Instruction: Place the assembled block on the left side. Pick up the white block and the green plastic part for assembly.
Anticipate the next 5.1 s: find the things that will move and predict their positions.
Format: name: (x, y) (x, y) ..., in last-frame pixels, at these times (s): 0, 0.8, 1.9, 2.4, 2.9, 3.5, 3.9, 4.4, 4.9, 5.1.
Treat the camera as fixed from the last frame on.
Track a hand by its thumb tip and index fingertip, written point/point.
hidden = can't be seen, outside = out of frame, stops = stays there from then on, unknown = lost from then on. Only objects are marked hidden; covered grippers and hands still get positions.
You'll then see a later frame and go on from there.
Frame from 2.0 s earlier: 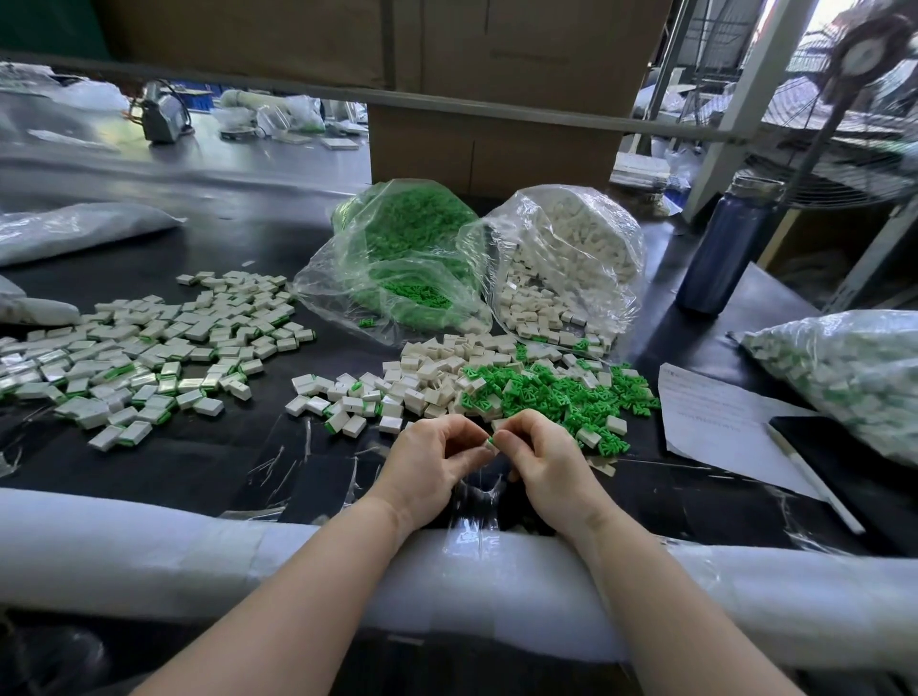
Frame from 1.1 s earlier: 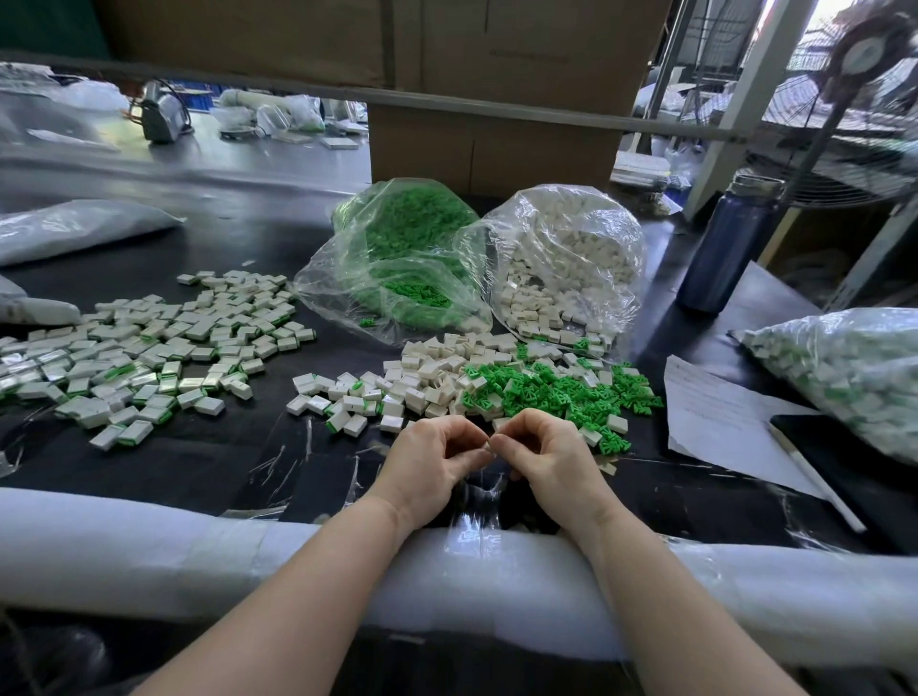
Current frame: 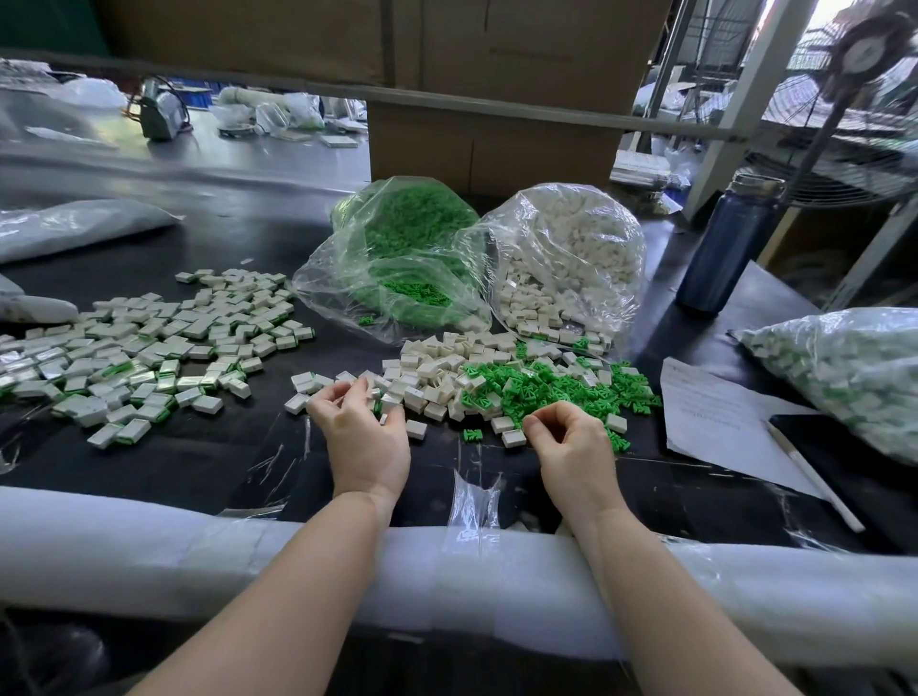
small white block: hidden hidden (461, 436) (461, 426) (476, 407) (485, 418) (480, 411) (489, 420) (490, 422) (482, 417)
small green plastic part: (472, 435) (471, 434) (515, 427) (516, 422) (518, 395) (510, 408) (506, 410) (501, 410) (498, 416) (494, 414)
left hand: (393, 400)/(359, 371) (417, 414)/(414, 406) (467, 436)/(474, 428) (471, 428)/(475, 420) (485, 406)/(488, 398) (489, 420)/(488, 410) (487, 417)/(489, 397) (494, 427)/(500, 412) (495, 423)/(497, 413) (490, 417)/(496, 409)
right hand: (521, 414)/(522, 427) (480, 437)/(465, 410) (512, 429)/(501, 420) (513, 426)/(502, 418) (515, 397)/(508, 388) (507, 408)/(511, 404) (504, 411)/(503, 405) (501, 409)/(502, 406) (497, 415)/(500, 411) (495, 414)/(496, 410)

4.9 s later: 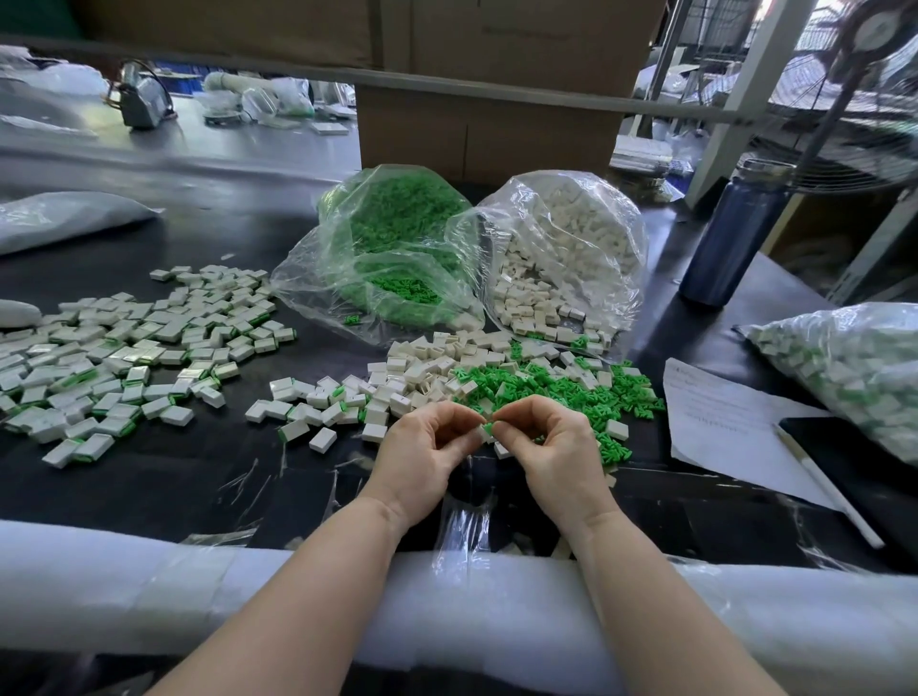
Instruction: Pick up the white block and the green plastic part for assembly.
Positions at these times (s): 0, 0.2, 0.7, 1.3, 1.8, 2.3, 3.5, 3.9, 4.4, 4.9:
right hand: (489, 425)/(491, 422) (487, 424)/(486, 421) (486, 444)/(494, 429) (485, 437)/(496, 427) (485, 431)/(482, 416) (487, 419)/(488, 433) (497, 418)/(493, 417) (485, 430)/(487, 444) (490, 429)/(490, 423) (489, 425)/(488, 431)

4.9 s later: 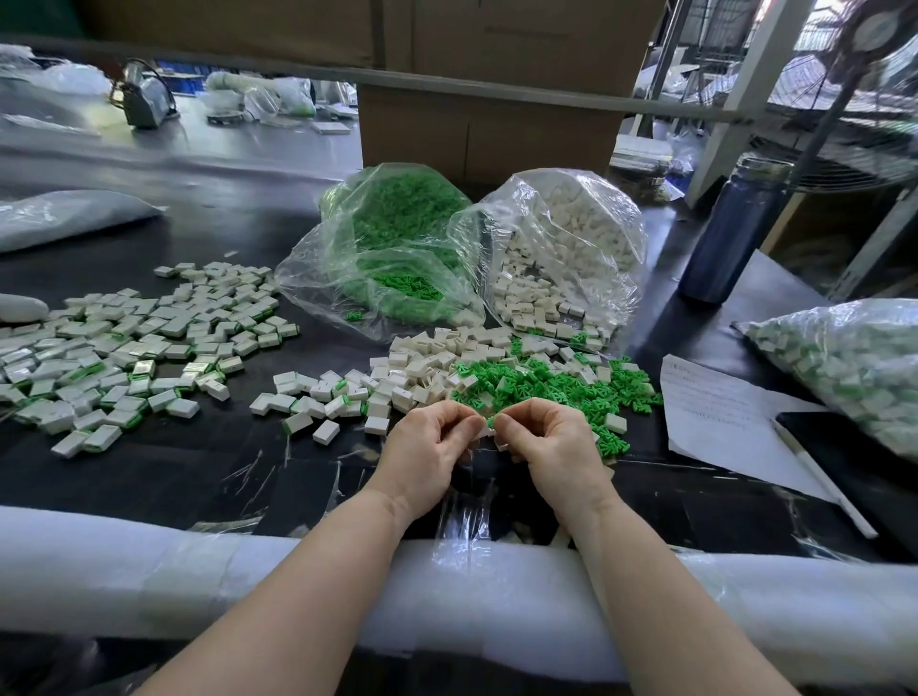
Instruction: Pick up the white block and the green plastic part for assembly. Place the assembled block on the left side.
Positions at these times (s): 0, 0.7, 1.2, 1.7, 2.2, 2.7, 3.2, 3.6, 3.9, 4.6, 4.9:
small white block: (485, 428) (486, 436) (486, 425) (473, 418) (486, 425) hidden hidden hidden hidden (449, 398) hidden
small green plastic part: (491, 423) (488, 422) (487, 421) (478, 418) (492, 421) hidden hidden hidden hidden (450, 392) hidden
left hand: (481, 415)/(487, 426) (484, 427)/(490, 431) (487, 423)/(494, 418) (479, 420)/(483, 421) (497, 427)/(500, 415) (500, 433)/(509, 422) (494, 442)/(507, 432) (494, 443)/(505, 436) (492, 437)/(505, 432) (452, 399)/(455, 381) (375, 384)/(370, 359)
right hand: (489, 418)/(488, 424) (481, 432)/(488, 443) (486, 419)/(492, 424) (500, 418)/(497, 426) (491, 405)/(472, 428) (480, 422)/(470, 423) (481, 423)/(464, 435) (483, 424)/(464, 437) (483, 413)/(465, 431) (494, 417)/(494, 405) (519, 407)/(515, 403)

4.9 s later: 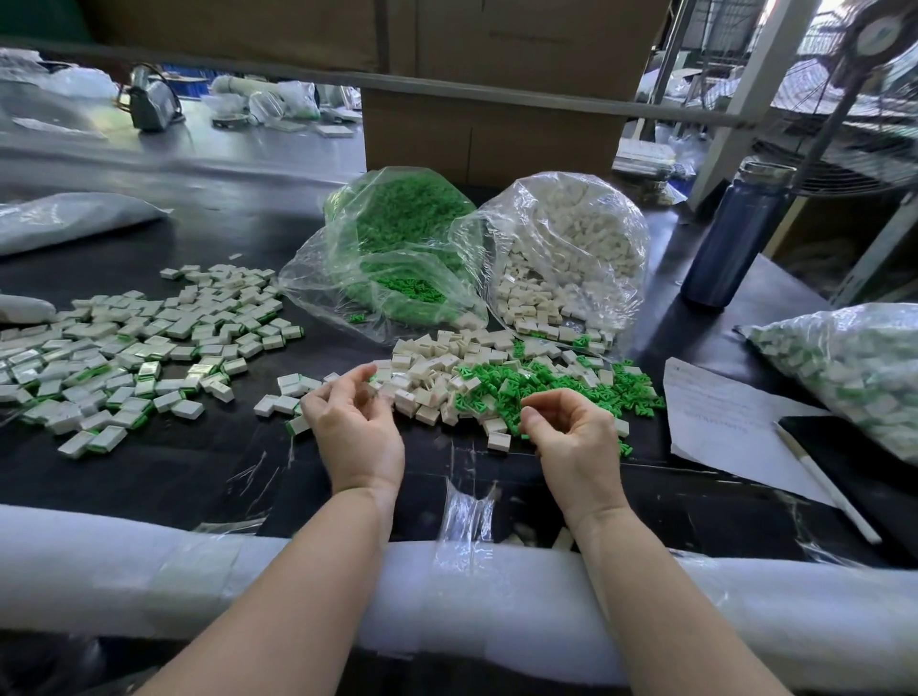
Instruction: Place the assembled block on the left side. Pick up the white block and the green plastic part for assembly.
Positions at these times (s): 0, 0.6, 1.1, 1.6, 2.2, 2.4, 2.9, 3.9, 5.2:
small white block: (499, 441) (499, 441) (494, 454) (481, 438) (472, 419) (469, 417) (486, 428) (487, 449) (485, 436)
small green plastic part: hidden hidden (540, 432) (511, 419) (499, 419) (500, 417) (493, 423) hidden (489, 435)
left hand: (378, 387)/(373, 361) (416, 406)/(421, 374) (505, 442)/(505, 426) (493, 443)/(499, 420) (479, 420)/(477, 405) (475, 417)/(473, 410) (489, 432)/(492, 423) (486, 445)/(494, 444) (484, 431)/(492, 438)
right hand: (522, 410)/(518, 406) (563, 421)/(548, 410) (520, 424)/(522, 416) (511, 422)/(507, 409) (499, 419)/(500, 417) (501, 418)/(502, 416) (494, 421)/(495, 418) (488, 452)/(493, 436) (487, 432)/(489, 438)

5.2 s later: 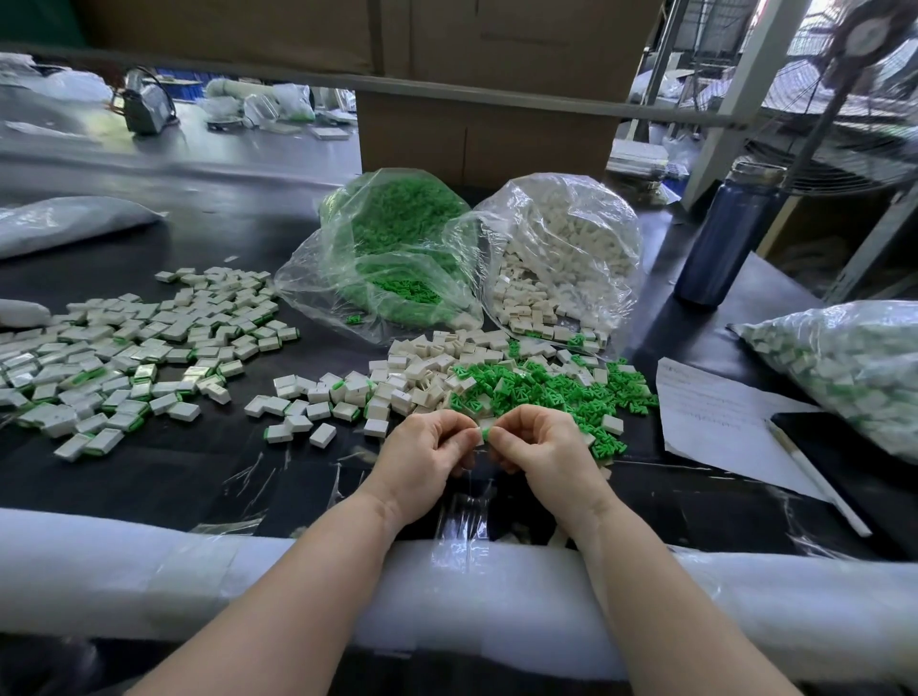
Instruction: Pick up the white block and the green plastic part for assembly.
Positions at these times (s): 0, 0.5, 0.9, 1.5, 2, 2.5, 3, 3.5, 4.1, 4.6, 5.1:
left hand: (480, 430)/(488, 437) (481, 435)/(489, 441) (483, 439)/(489, 444) (486, 428)/(491, 422) (482, 428)/(492, 423) (491, 436)/(497, 422) (494, 444)/(503, 431) (490, 448)/(502, 439) (491, 452)/(502, 441) (492, 428)/(489, 424) (488, 430)/(486, 426)
right hand: (482, 431)/(484, 437) (482, 435)/(486, 442) (483, 439)/(488, 447) (482, 424)/(488, 430) (488, 406)/(472, 419) (479, 422)/(470, 433) (477, 428)/(461, 433) (475, 431)/(461, 436) (475, 434)/(463, 440) (488, 407)/(470, 418) (483, 417)/(483, 423)

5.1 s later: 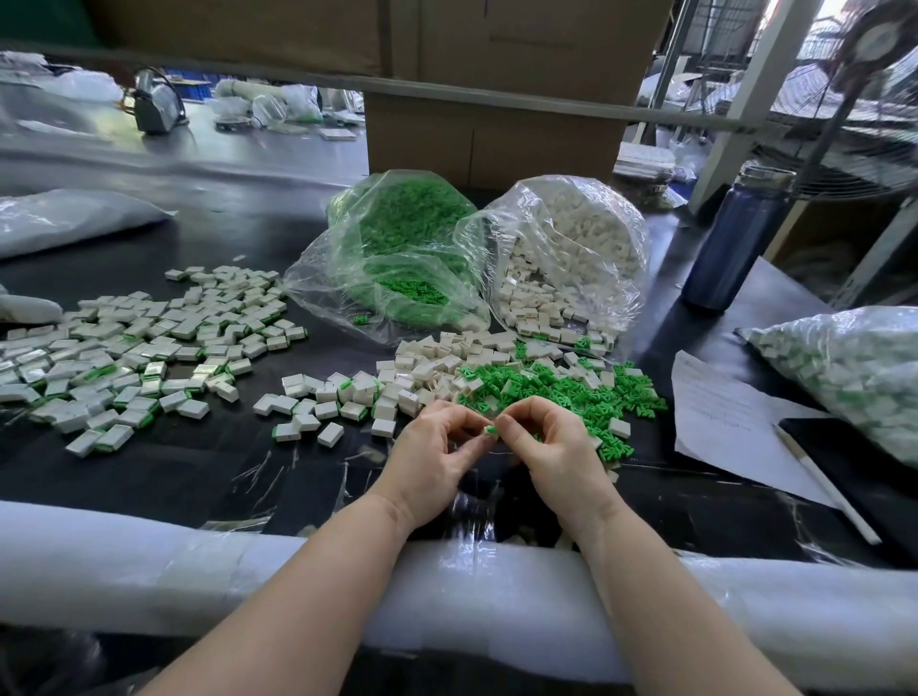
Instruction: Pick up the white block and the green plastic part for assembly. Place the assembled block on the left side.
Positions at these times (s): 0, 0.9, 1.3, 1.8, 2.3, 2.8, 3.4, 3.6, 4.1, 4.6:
small white block: hidden hidden hidden (445, 424) (480, 432) (482, 433) (476, 425) (478, 424) (483, 429) (487, 435)
small green plastic part: hidden hidden hidden hidden (523, 435) (524, 435) (497, 425) (495, 419) (493, 427) (491, 431)
left hand: (495, 432)/(494, 427) (405, 408)/(373, 383) (420, 412)/(416, 371) (447, 417)/(445, 406) (482, 432)/(486, 417) (486, 435)/(498, 423) (480, 425)/(494, 416) (478, 421)/(484, 415) (482, 425)/(483, 424) (483, 430)/(493, 429)
right hand: (491, 418)/(491, 424) (530, 415)/(529, 416) (521, 426)/(515, 411) (508, 424)/(509, 412) (507, 425)/(513, 414) (508, 423)/(514, 411) (498, 425)/(498, 421) (493, 424)/(500, 419) (492, 429)/(498, 427) (491, 436)/(494, 425)

